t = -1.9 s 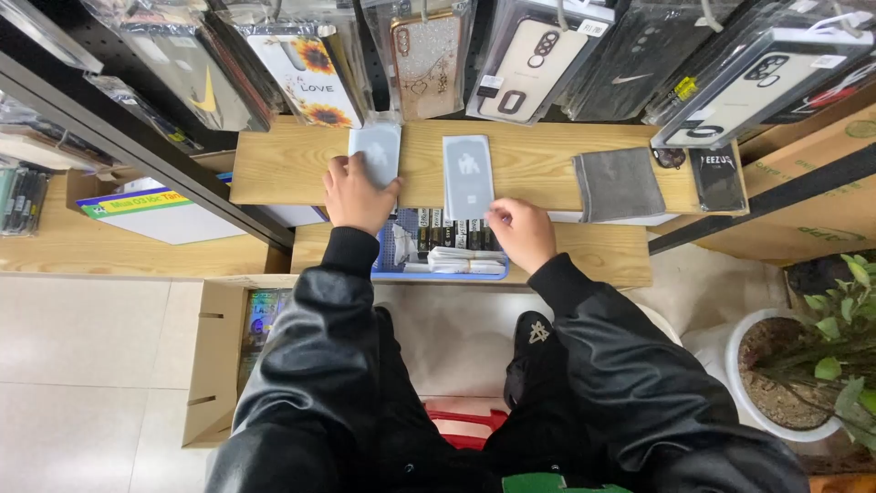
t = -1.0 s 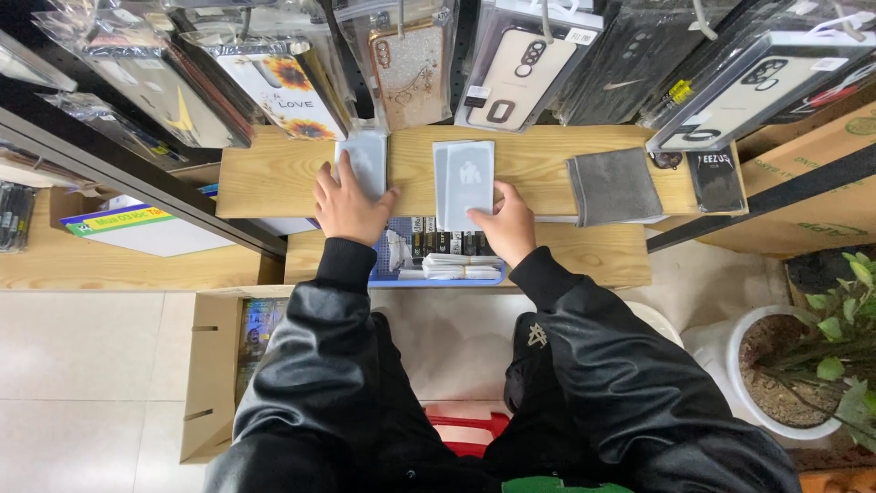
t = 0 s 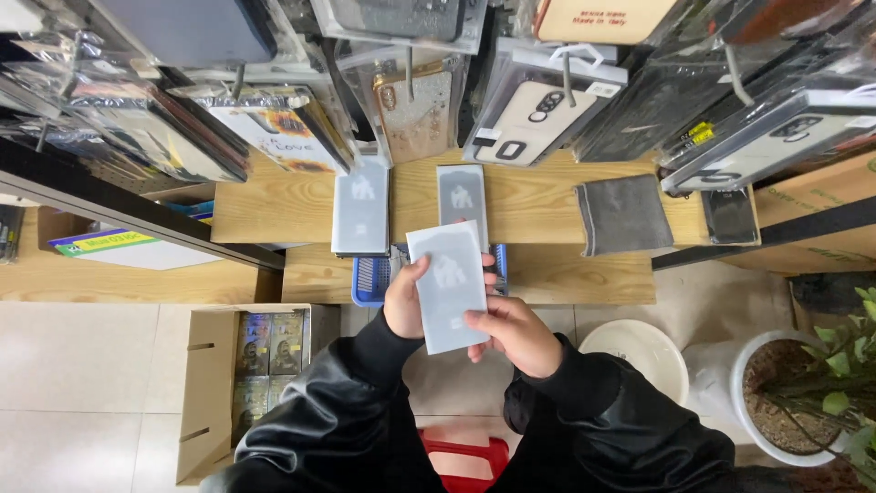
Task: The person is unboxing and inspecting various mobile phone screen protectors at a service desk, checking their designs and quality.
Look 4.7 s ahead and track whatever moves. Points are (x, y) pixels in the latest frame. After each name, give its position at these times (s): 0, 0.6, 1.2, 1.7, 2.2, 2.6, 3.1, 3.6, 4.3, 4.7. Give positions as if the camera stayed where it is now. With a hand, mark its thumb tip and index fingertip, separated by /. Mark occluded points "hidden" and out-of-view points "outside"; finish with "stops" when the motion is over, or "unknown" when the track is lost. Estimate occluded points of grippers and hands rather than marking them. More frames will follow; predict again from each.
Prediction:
white translucent protector sleeve: (449, 286) (447, 289) (454, 299) (451, 306) (496, 367) (502, 390) (494, 387) (476, 364) (464, 342) (460, 339)
black screen protector with gorilla logo: hidden hidden (451, 287) (447, 280) (504, 322) (548, 274) (530, 285) (486, 336) (465, 334) (461, 332)
left hand: (423, 247)/(484, 248) (419, 255)/(482, 252) (439, 275)/(486, 270) (437, 265)/(473, 267) (480, 323)/(535, 321) (492, 351)/(549, 341) (478, 315)/(545, 326) (455, 290)/(516, 305) (431, 287)/(492, 302) (429, 281)/(487, 282)
right hand: (461, 313)/(457, 322) (450, 316)/(456, 342) (444, 326)/(447, 334) (499, 293)/(488, 289) (549, 282)/(487, 255) (612, 227)/(561, 200) (592, 229)/(543, 209) (542, 258)/(491, 247) (517, 298)/(488, 250) (487, 326)/(465, 266)

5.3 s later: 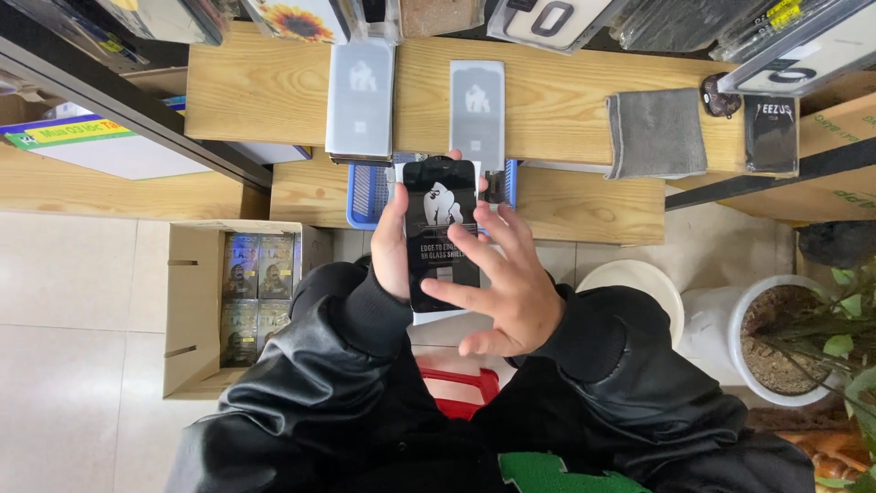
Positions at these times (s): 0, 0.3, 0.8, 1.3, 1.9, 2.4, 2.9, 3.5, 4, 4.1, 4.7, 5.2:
white translucent protector sleeve: (438, 249) (435, 247) (462, 269) (464, 271) (456, 259) (463, 277) (447, 256) (464, 283) (465, 280) (465, 279) (462, 263) (463, 263)
black screen protector with gorilla logo: (442, 236) (440, 232) (469, 262) (471, 266) (458, 246) (474, 268) (451, 239) (478, 273) (475, 266) (475, 266) (474, 250) (476, 257)
left hand: (397, 183)/(453, 155) (396, 179)/(453, 151) (434, 193)/(507, 197) (451, 212)/(501, 212) (409, 181)/(485, 177) (451, 210)/(509, 215) (404, 181)/(477, 179) (447, 206)/(482, 214) (451, 214)/(511, 225) (455, 221)/(502, 225) (441, 198)/(491, 198) (444, 202)/(491, 204)
right hand: (463, 361)/(423, 290) (455, 378)/(410, 319) (491, 298)/(455, 238) (510, 268)/(495, 192) (453, 347)/(417, 288) (512, 267)/(495, 188) (440, 356)/(405, 302) (488, 291)/(468, 216) (502, 270)/(488, 191) (502, 266)/(491, 187) (504, 251)/(510, 173) (508, 269)/(517, 176)

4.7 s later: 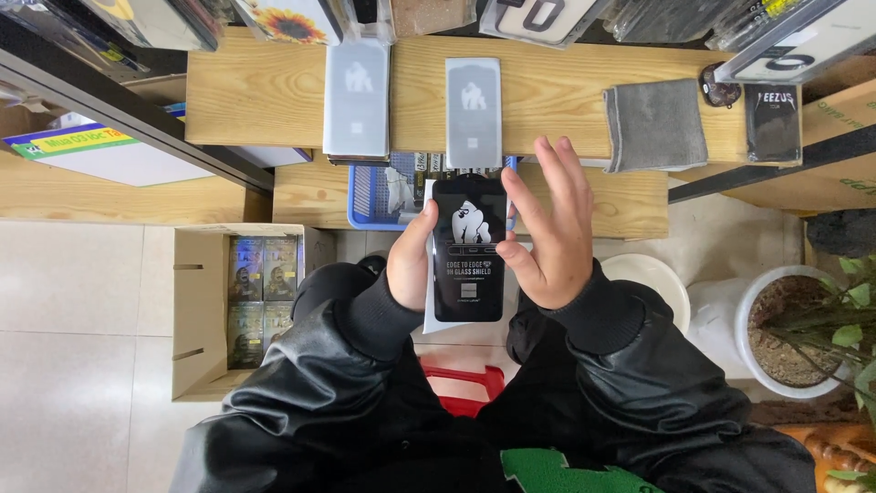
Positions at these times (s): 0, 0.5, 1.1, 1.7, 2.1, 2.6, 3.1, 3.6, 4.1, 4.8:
white translucent protector sleeve: (458, 260) (460, 261) (436, 246) (409, 227) (417, 231) (433, 249) (419, 240) (427, 248) (433, 258) (467, 261)
black screen protector with gorilla logo: (469, 248) (472, 254) (449, 231) (413, 208) (422, 212) (443, 227) (418, 220) (434, 222) (452, 232) (490, 274)
left hand: (436, 197)/(485, 195) (439, 201)/(487, 201) (411, 179)/(469, 181) (366, 166)/(410, 130) (366, 167)/(403, 127) (386, 182)/(417, 146) (358, 172)/(405, 138) (382, 176)/(413, 147) (429, 189)/(435, 157) (518, 303)/(507, 195)
right hand: (499, 248)/(504, 170) (504, 265)/(510, 172) (497, 295)/(478, 207) (494, 339)/(460, 254) (510, 350)/(475, 270) (481, 365)/(450, 306) (503, 341)/(478, 274) (492, 351)/(465, 291) (487, 374)/(450, 314) (527, 307)/(500, 240)

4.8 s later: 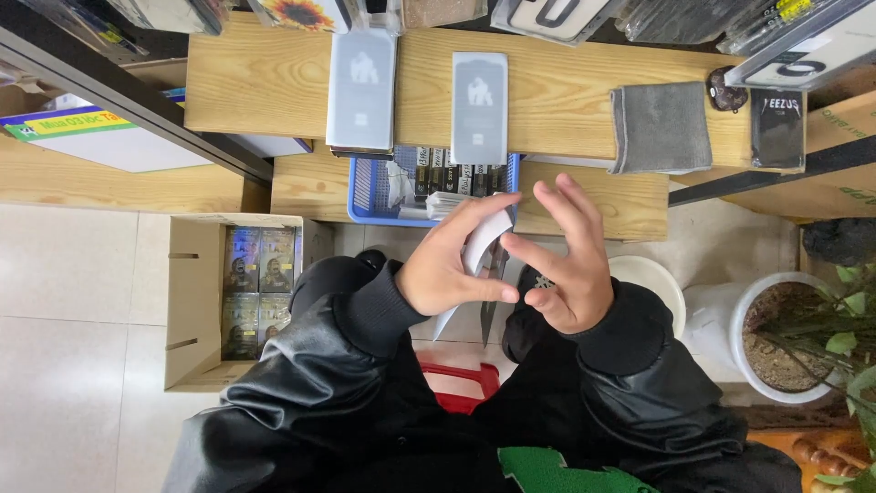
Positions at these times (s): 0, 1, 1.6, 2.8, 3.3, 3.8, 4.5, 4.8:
white translucent protector sleeve: (471, 257) (471, 241) (457, 232) (476, 242) (479, 241) (477, 234) (476, 251) (474, 260)
black screen protector with gorilla logo: (494, 271) (517, 261) (566, 252) (556, 248) (555, 248) (561, 247) (565, 249) (568, 250)
left hand: (521, 302)/(513, 192) (476, 235)/(487, 168) (464, 212)/(486, 191) (477, 227)/(484, 228) (482, 212)/(489, 221) (476, 199)/(470, 237) (494, 236)/(480, 242) (495, 259)/(488, 246)
right hand: (531, 306)/(505, 238) (561, 249)/(529, 190) (632, 226)/(555, 177) (613, 214)/(517, 210) (608, 222)/(519, 216) (619, 212)/(537, 201) (627, 226)/(561, 179) (632, 229)/(563, 180)

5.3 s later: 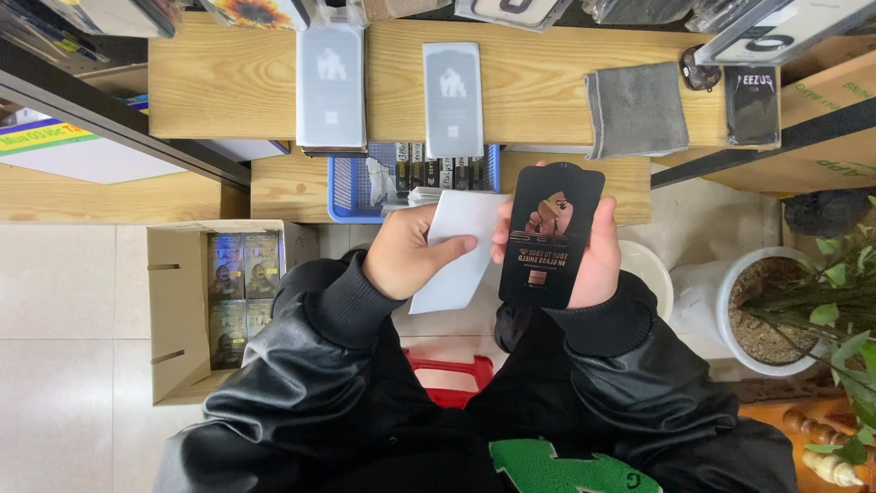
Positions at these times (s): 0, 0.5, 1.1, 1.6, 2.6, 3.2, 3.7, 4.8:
white translucent protector sleeve: (457, 252) (453, 238) (450, 234) (453, 238) (449, 234) (449, 227) (469, 234) (466, 218)
black screen protector with gorilla logo: (550, 237) (526, 229) (510, 223) (509, 222) (507, 223) (530, 218) (548, 220) (577, 204)
left hand: (476, 240)/(469, 233) (459, 216)/(443, 212) (456, 206)/(451, 204) (465, 212)/(455, 223) (453, 211)/(448, 206) (446, 204)/(442, 195) (466, 222)/(472, 219) (458, 226)/(466, 219)
right hand: (610, 202)/(535, 171) (546, 240)/(536, 168) (476, 241)/(527, 179) (478, 235)/(505, 187) (482, 236)/(494, 192) (492, 246)/(574, 176) (582, 201)/(598, 155) (644, 186)/(628, 160)

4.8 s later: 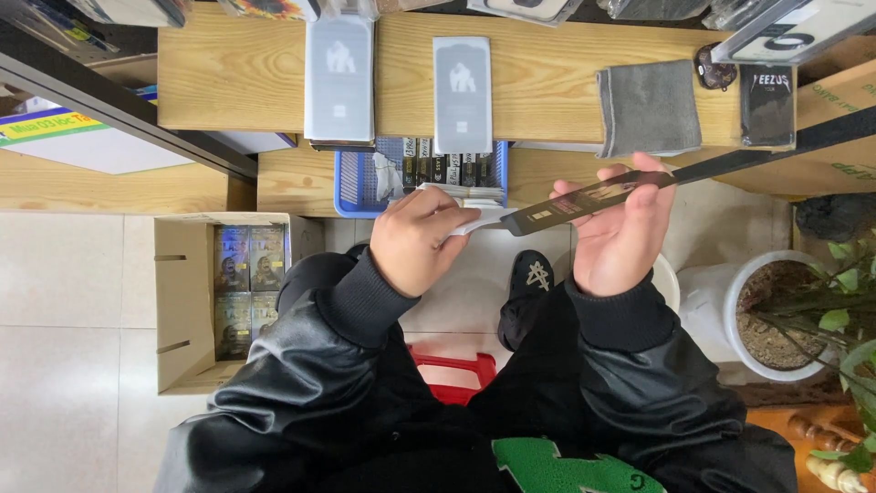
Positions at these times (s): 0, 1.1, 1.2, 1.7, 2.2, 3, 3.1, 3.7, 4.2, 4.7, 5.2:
white translucent protector sleeve: (472, 215) (479, 270) (477, 271) (474, 274) (448, 242) (487, 271) (487, 270) (471, 273) (477, 189) (444, 171) (464, 142)
black screen protector with gorilla logo: (586, 203) (482, 262) (480, 264) hidden hidden hidden hidden hidden hidden hidden hidden
left hand: (464, 223)/(472, 216) (497, 233)/(492, 240) (496, 233)/(491, 240) (498, 233)/(492, 238) (412, 177)/(426, 197) (507, 241)/(479, 250) (508, 241)/(480, 250) (486, 214)/(473, 241) (468, 104)/(479, 129) (410, 86)/(427, 117) (456, 138)/(434, 87)
right hand: (655, 185)/(638, 159) (504, 240)/(502, 202) (501, 244)/(502, 204) (496, 245)/(493, 221) (445, 297)/(462, 327) (526, 222)/(510, 244) (538, 221)/(521, 238) (500, 215)/(512, 244) (506, 111)/(511, 144) (441, 183)/(439, 201) (467, 155)/(464, 164)

